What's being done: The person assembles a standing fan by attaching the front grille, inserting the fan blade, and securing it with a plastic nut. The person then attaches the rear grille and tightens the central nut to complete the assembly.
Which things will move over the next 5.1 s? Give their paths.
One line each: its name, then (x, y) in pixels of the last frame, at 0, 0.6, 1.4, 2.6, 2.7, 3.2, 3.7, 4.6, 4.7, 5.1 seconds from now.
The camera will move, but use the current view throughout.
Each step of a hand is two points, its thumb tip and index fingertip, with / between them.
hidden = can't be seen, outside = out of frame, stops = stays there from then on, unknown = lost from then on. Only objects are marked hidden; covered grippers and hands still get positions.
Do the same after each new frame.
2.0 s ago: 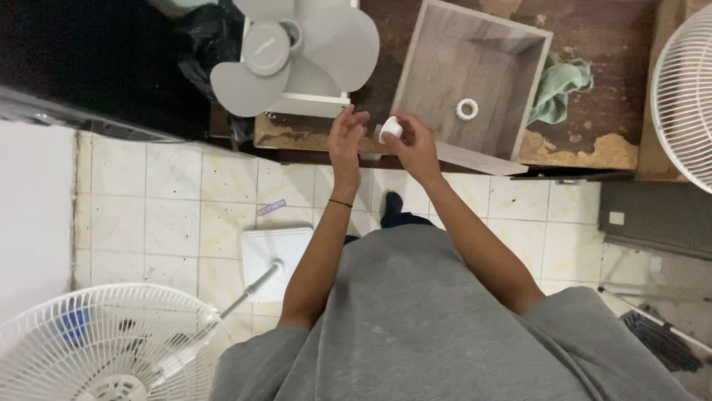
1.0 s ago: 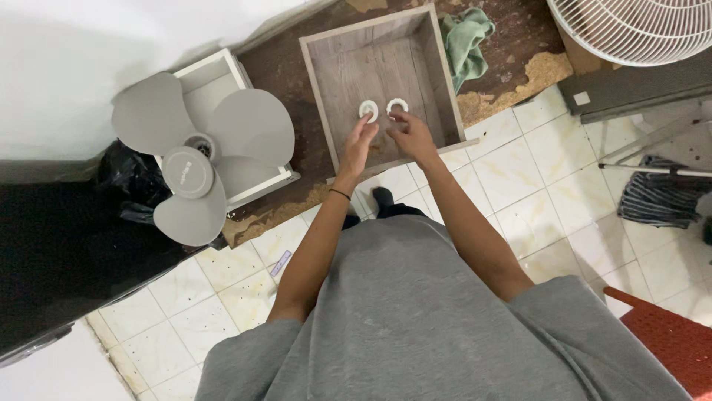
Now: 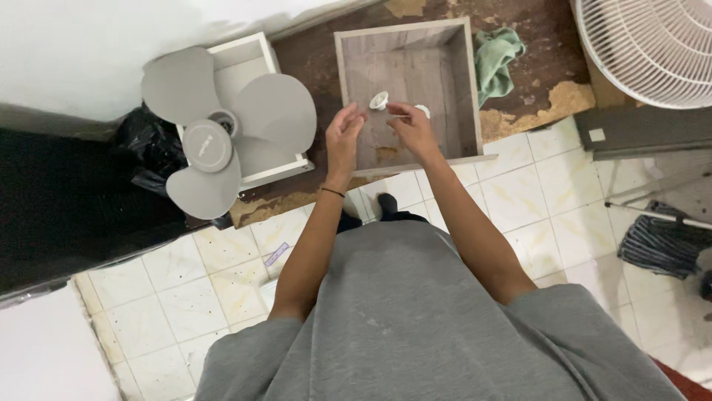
grey three-blade fan propeller: (221, 125) (273, 100) (313, 91) (346, 144) (340, 146) (307, 160) (243, 196) (95, 308) (89, 310) (87, 320)
round grey cover disc: (207, 146) (253, 117) (286, 93) hidden hidden (314, 15) stops
left hand: (359, 120)/(356, 105) (301, 107)/(283, 88) (315, 104)/(265, 80) (276, 129)/(284, 120) (270, 136)/(257, 140) (263, 206)/(292, 156) (276, 168)/(248, 157) (154, 265)/(164, 261) (152, 263)/(166, 261) (158, 275)/(169, 274)
right hand: (390, 122)/(387, 106) (321, 115)/(304, 84) (321, 116)/(309, 68) (353, 144)/(369, 102) (348, 147)/(364, 104) (320, 152)/(332, 108) (273, 176)/(263, 140) (156, 269)/(104, 269) (150, 272)/(98, 273) (145, 288)/(93, 291)

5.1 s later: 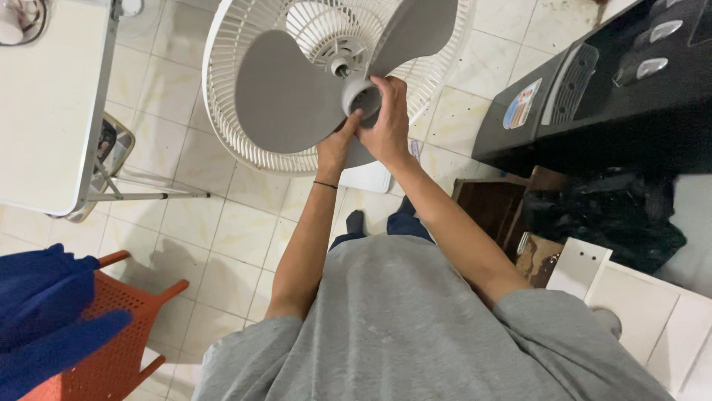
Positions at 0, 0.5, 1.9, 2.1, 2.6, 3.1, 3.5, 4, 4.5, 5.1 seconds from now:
grey three-blade fan propeller: (363, 99) (358, 98) (343, 83) (343, 83) (347, 82) (347, 94) (349, 108) (372, 142) (433, 224) (442, 311)
left hand: (357, 115)/(349, 116) (352, 118)/(347, 114) (333, 95)/(324, 94) (335, 96)/(324, 91) (337, 101)/(334, 95) (343, 111)/(336, 102) (344, 127)/(338, 115) (363, 155)/(362, 146) (419, 232)/(418, 216) (425, 307)/(429, 293)
right hand: (355, 115)/(376, 78) (348, 115)/(371, 77) (329, 101)/(357, 63) (329, 103)/(358, 64) (335, 105)/(358, 62) (337, 113)/(359, 75) (337, 128)/(361, 92) (356, 159)/(389, 132) (416, 239)/(458, 228) (421, 325)/(467, 338)

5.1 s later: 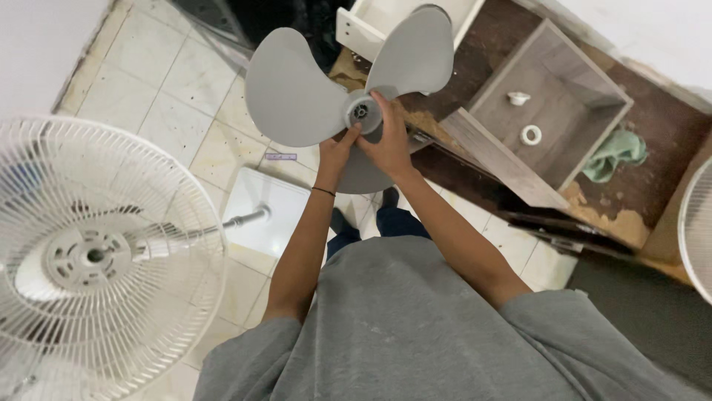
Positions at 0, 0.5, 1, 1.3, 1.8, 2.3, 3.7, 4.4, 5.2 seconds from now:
white plastic blade cap knob: (518, 98) (518, 98) (518, 98) (518, 98) (423, 103) (447, 110) stops
white plastic ring nut: (531, 135) (531, 135) (531, 135) (531, 135) (531, 135) hidden (257, 92) outside outside
grey three-blade fan propeller: (362, 111) (411, 112) (484, 77) (510, 96) (513, 85) (498, 137) stops
white rear fan grille: (91, 256) (91, 256) (91, 256) (91, 256) (91, 256) (91, 256) (91, 256) (91, 256) outside
left hand: (358, 128)/(353, 119) (381, 139)/(374, 126) (405, 137)/(407, 134) (402, 163)/(407, 153) (393, 143)/(393, 141) (390, 125)/(390, 124) (249, 87)/(278, 68) (51, 224)/(54, 217) (46, 364)/(64, 359)
right hand: (357, 135)/(374, 94) (380, 148)/(406, 106) (421, 137)/(454, 105) (453, 145)/(488, 118) (460, 139)/(482, 118) (409, 144)/(408, 137) (307, 88)/(324, 38) (65, 179)/(23, 132) outside

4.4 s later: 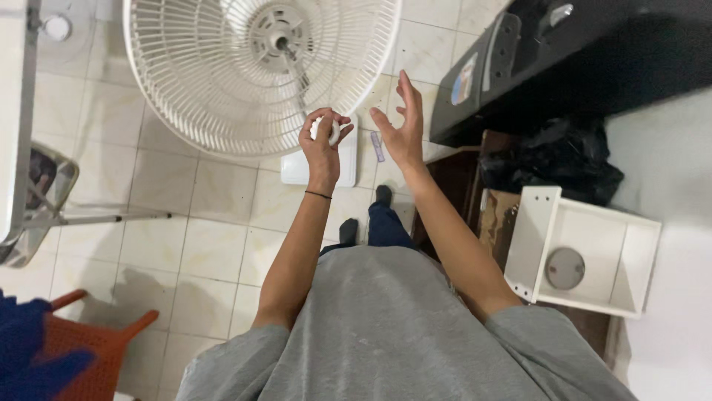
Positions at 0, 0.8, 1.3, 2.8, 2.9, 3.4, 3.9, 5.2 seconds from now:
white plastic ring nut: (326, 130) (145, 161) (161, 153) (502, 297) (520, 310) (565, 345) (578, 355) (328, 37)
white rear fan grille: (275, 40) (210, 53) (252, 54) (567, 331) (576, 344) (596, 376) (626, 399) (686, 244)
left hand: (328, 115)/(332, 112) (164, 145)/(168, 151) (188, 141)/(188, 140) (480, 259)/(473, 262) (495, 270)/(491, 272) (535, 299)/(529, 297) (546, 283)/(554, 295) (299, 88)/(324, 82)
right hand: (373, 111)/(402, 71) (324, 25)/(319, 14) (371, 47)/(368, 31) outside outside outside (592, 372)/(626, 372) (325, 81)/(341, 45)

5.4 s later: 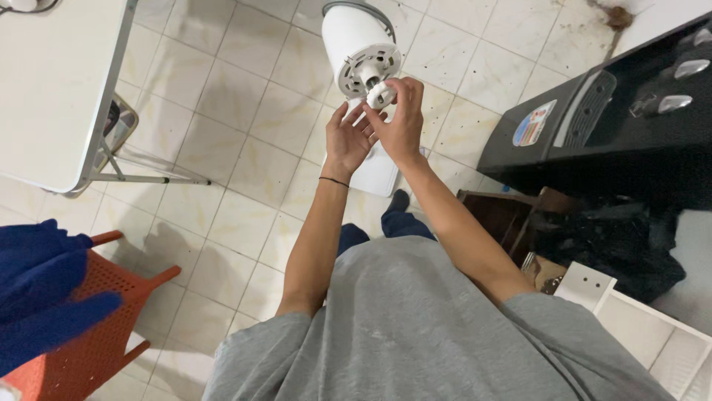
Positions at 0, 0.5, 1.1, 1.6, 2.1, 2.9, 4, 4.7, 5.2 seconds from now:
white plastic ring nut: (382, 95) (372, 89) (366, 83) stops
left hand: (344, 106)/(367, 103) (356, 98)/(368, 96) (354, 99)/(365, 96) (350, 94)/(364, 96) (337, 93)/(356, 101) (342, 101)/(361, 103) (354, 102)/(365, 101) (352, 103)/(361, 101) (333, 102)/(342, 98)
right hand: (366, 106)/(387, 81) (362, 99)/(377, 73) (363, 99)/(373, 71) (359, 100)/(374, 73) (354, 85)/(376, 101) (373, 107)/(387, 88) (368, 108)/(382, 77) (376, 113)/(379, 72) (389, 112)/(382, 68)

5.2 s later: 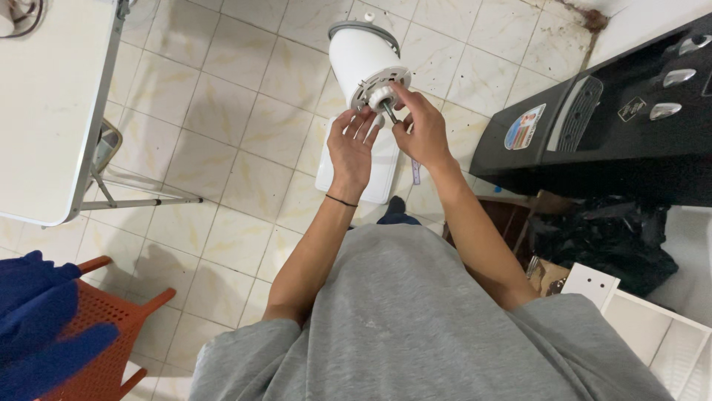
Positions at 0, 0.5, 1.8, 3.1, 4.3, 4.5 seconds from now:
white plastic ring nut: (382, 98) (385, 101) (374, 104) (371, 110) stops
left hand: (345, 117)/(352, 113) (393, 122)/(380, 91) (366, 130)/(373, 115) (340, 126)/(378, 120) (338, 122)/(374, 119) (339, 123)/(363, 119)
right hand: (400, 125)/(395, 83) (380, 140)/(402, 90) (399, 135)/(385, 85) (368, 143)/(383, 97) (367, 141)/(382, 97) (374, 143)/(388, 105)

